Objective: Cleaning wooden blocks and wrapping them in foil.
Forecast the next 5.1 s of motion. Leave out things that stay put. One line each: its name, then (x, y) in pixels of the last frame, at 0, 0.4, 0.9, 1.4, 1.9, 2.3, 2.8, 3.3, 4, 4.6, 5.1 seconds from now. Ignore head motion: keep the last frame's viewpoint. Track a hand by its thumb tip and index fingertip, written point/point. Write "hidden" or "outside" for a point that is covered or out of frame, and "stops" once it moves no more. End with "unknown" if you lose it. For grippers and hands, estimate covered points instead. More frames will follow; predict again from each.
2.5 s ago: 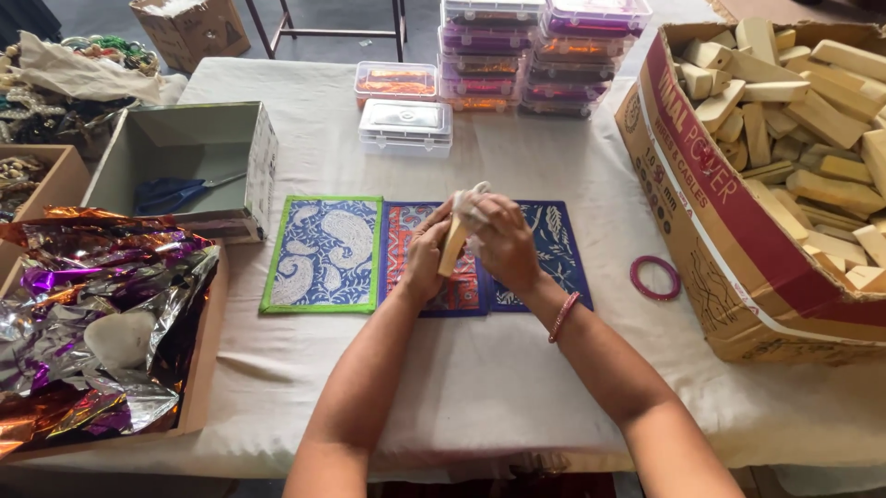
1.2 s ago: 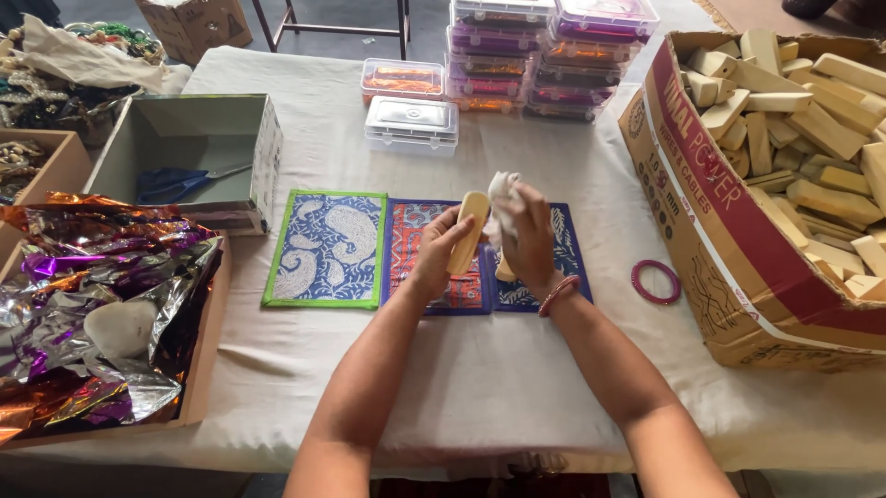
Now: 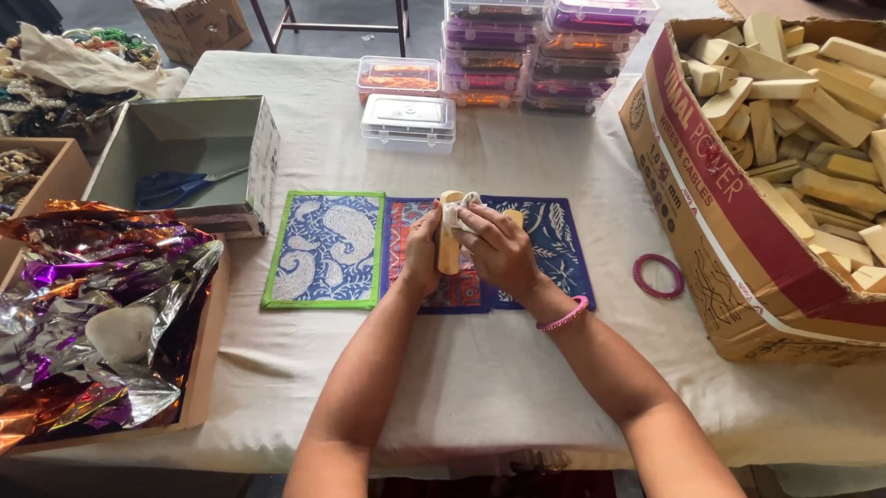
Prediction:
pale wooden block: (448, 235) (456, 231) (450, 236) (466, 217) (450, 207) (457, 218) (456, 224) hidden hidden (468, 222) hidden
pale wooden block: (512, 232) (512, 232) (512, 232) (512, 232) (512, 232) (512, 232) (494, 242) (453, 242) (453, 223) (447, 223) (458, 238)
white wiping cloth: (461, 219) (459, 244) (466, 226) (497, 204) (472, 229) (444, 244) (499, 210) (478, 202) (453, 240) (450, 247) (495, 205)
left hand: (434, 205)/(457, 205) (433, 200)/(468, 214) (436, 204)/(450, 183) (476, 227)/(477, 205) (449, 207)/(452, 184) (441, 205)/(464, 200) (471, 223)/(466, 205) (445, 204)/(464, 186) (410, 195)/(458, 181) (443, 203)/(455, 182) (476, 225)/(482, 196)
right hand: (461, 245)/(450, 232) (463, 260)/(449, 252) (468, 249)/(462, 234) (496, 223)/(489, 196) (479, 236)/(470, 215) (464, 240)/(456, 220) (484, 232)/(502, 206) (468, 237)/(458, 217) (457, 246)/(445, 230) (466, 251)/(451, 235) (489, 218)/(485, 196)

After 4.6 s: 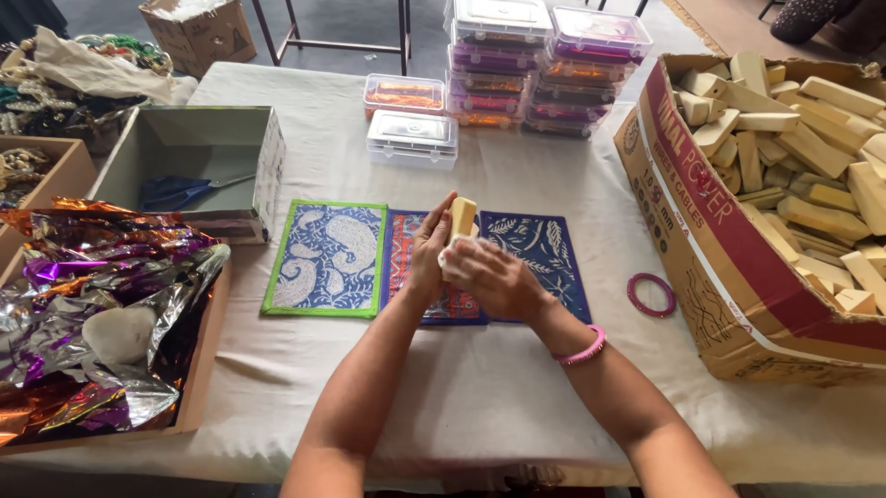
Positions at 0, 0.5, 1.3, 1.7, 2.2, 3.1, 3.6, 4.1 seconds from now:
pale wooden block: (460, 230) (471, 243) (483, 226) (457, 239) (468, 241) (486, 233) (483, 241) (474, 231)
white wiping cloth: (454, 256) (499, 216) (496, 231) (459, 225) (472, 227) (473, 250) (475, 237) (465, 240)
left hand: (448, 214)/(460, 193) (480, 236)/(486, 208) (488, 242)/(482, 209) (434, 211)/(451, 188) (445, 212)/(457, 190) (458, 221)/(469, 200) (455, 220)/(471, 210) (447, 213)/(464, 208)
right hand: (469, 260)/(455, 244) (493, 229)/(489, 207) (500, 233)/(494, 213) (462, 255)/(447, 234) (468, 253)/(455, 237) (475, 256)/(477, 242) (473, 258)/(467, 240) (461, 262)/(453, 235)

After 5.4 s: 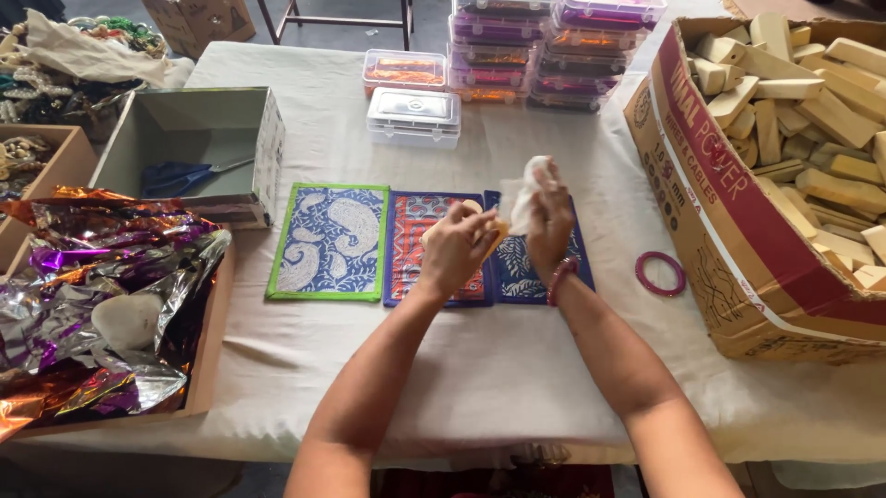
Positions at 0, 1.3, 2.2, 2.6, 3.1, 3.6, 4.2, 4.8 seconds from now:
pale wooden block: (454, 224) (459, 214) (449, 214) (443, 211) (457, 238) (451, 247) (455, 247) (432, 208)
pale wooden block: (490, 238) (468, 226) (456, 197) (459, 205) (467, 232) (460, 249) (466, 250) (445, 205)
white wiping cloth: (527, 192) (481, 192) (471, 231) (436, 241) (469, 220) (464, 208) (466, 203) (442, 232)
left hand: (493, 225)/(490, 210) (451, 213)/(465, 189) (451, 213)/(439, 183) (436, 205)/(463, 198) (453, 209)/(477, 208) (449, 211)/(473, 210) (452, 216)/(475, 211) (423, 204)/(452, 194)
right hand: (537, 196)/(535, 168) (475, 215)/(470, 184) (473, 232)/(474, 199) (456, 257)/(438, 227) (464, 245)/(454, 222) (458, 254)/(444, 232) (461, 245)/(449, 228) (438, 254)/(435, 216)

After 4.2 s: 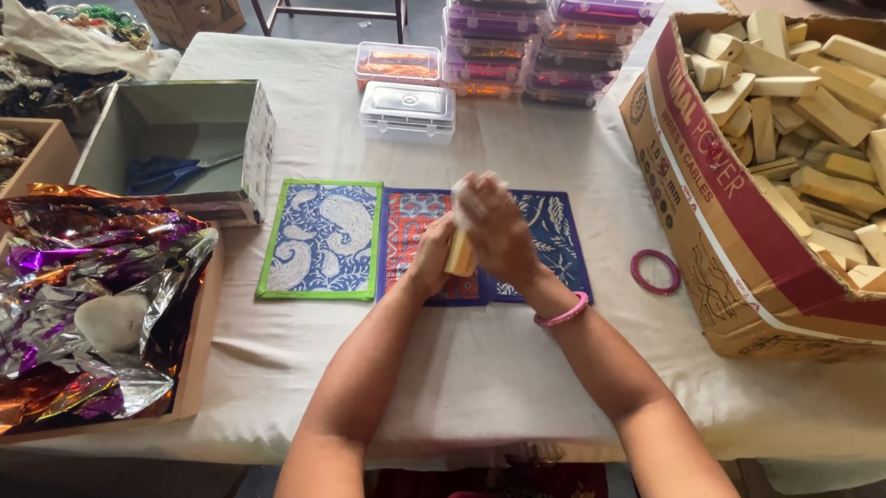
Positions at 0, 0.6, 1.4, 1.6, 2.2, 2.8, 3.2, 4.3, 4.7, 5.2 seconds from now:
pale wooden block: (455, 245) (432, 205) (465, 240) (452, 212) (461, 240) (440, 197) (492, 239) (450, 203) (463, 247) (487, 241)
pale wooden block: (467, 248) (446, 203) (475, 243) (472, 204) (470, 245) (457, 197) (503, 239) (468, 196) (481, 217) (497, 242)
white wiping cloth: (468, 201) (443, 230) (483, 205) (456, 209) (473, 196) (431, 244) (512, 206) (444, 250) (467, 212) (510, 200)
left hand: (453, 213)/(475, 209) (423, 201)/(452, 191) (463, 221)/(478, 199) (437, 206)/(464, 201) (455, 216)/(472, 204) (423, 202)/(459, 206) (491, 232)/(492, 201) (440, 208)/(472, 199) (457, 219)/(484, 211) (486, 230)/(496, 211)
right hand: (463, 244)/(451, 226) (439, 253)/(436, 214) (487, 228)/(490, 198) (448, 251)/(439, 222) (445, 255)/(461, 198) (440, 264)/(436, 228) (519, 195)/(517, 178) (453, 262)/(445, 226) (457, 243)/(454, 210) (504, 198)/(501, 187)

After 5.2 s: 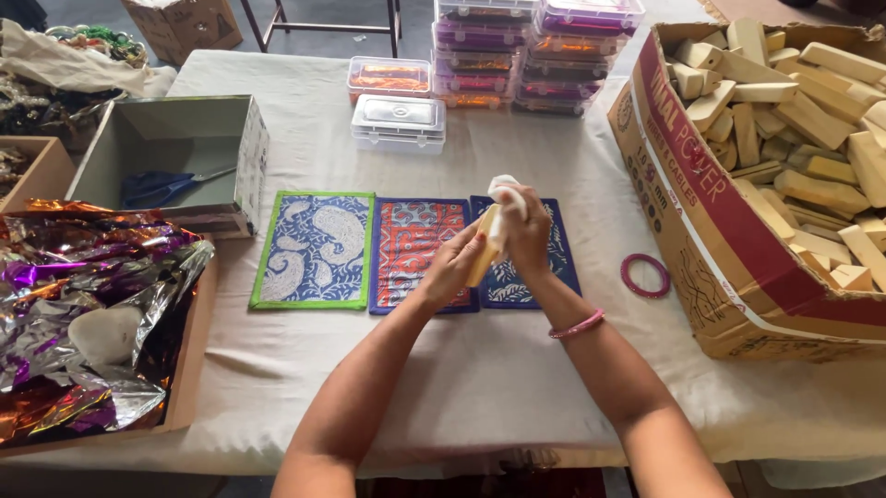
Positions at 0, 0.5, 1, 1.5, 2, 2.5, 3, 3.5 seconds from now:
pale wooden block: (482, 245) (475, 244) (469, 244) (483, 241) (478, 249) (463, 229) (463, 211) (455, 206)
pale wooden block: (491, 246) (492, 245) (493, 244) (494, 242) (487, 257) (485, 236) (484, 214) (473, 205)
white wiping cloth: (504, 205) (464, 220) (475, 232) (507, 221) (501, 202) (456, 223) (439, 245) (454, 231)
left hand: (480, 235)/(490, 216) (449, 221)/(470, 211) (457, 226)/(480, 215) (475, 228)/(481, 205) (467, 227)/(487, 216) (453, 222)/(477, 219) (448, 220)/(468, 209) (439, 217)/(462, 208)
right hand: (497, 202)/(494, 191) (460, 239)/(464, 198) (476, 249)/(474, 213) (494, 228)/(504, 204) (488, 223)/(501, 184) (459, 248)/(451, 213) (453, 258)/(441, 227) (459, 242)/(458, 202)

